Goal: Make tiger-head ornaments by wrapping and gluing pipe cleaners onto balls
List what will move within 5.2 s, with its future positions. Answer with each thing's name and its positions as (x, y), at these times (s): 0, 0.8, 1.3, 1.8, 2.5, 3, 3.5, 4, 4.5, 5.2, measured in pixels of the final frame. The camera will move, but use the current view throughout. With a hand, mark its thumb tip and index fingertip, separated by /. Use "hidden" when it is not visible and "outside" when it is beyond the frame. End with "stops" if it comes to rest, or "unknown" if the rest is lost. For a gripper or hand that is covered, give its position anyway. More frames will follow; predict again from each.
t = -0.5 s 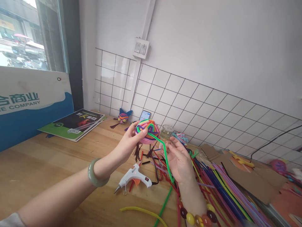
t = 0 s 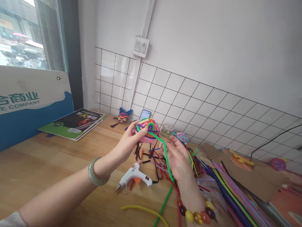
multicolored pipe-cleaner-wrapped ball: (147, 129) (148, 129) (149, 129) (149, 130) (154, 137) (155, 137) (156, 138) (155, 138) stops
bent green pipe cleaner: (164, 143) (164, 144) (164, 144) (165, 144) (169, 150) stops
left hand: (147, 126)/(146, 120) (148, 127)/(148, 122) (149, 128)/(148, 122) (149, 128)/(148, 122) (156, 136)/(153, 128) (157, 137)/(154, 130) (159, 141)/(154, 131) (157, 140)/(151, 131) (158, 141)/(153, 130) (158, 141)/(150, 131)
right hand: (167, 142)/(170, 138) (166, 142)/(169, 139) (165, 143)/(167, 141) (166, 141)/(167, 139) (164, 146)/(162, 147) (163, 146)/(162, 148) (165, 146)/(164, 148) (165, 145)/(163, 146) (165, 146)/(163, 146) (163, 146)/(161, 147)

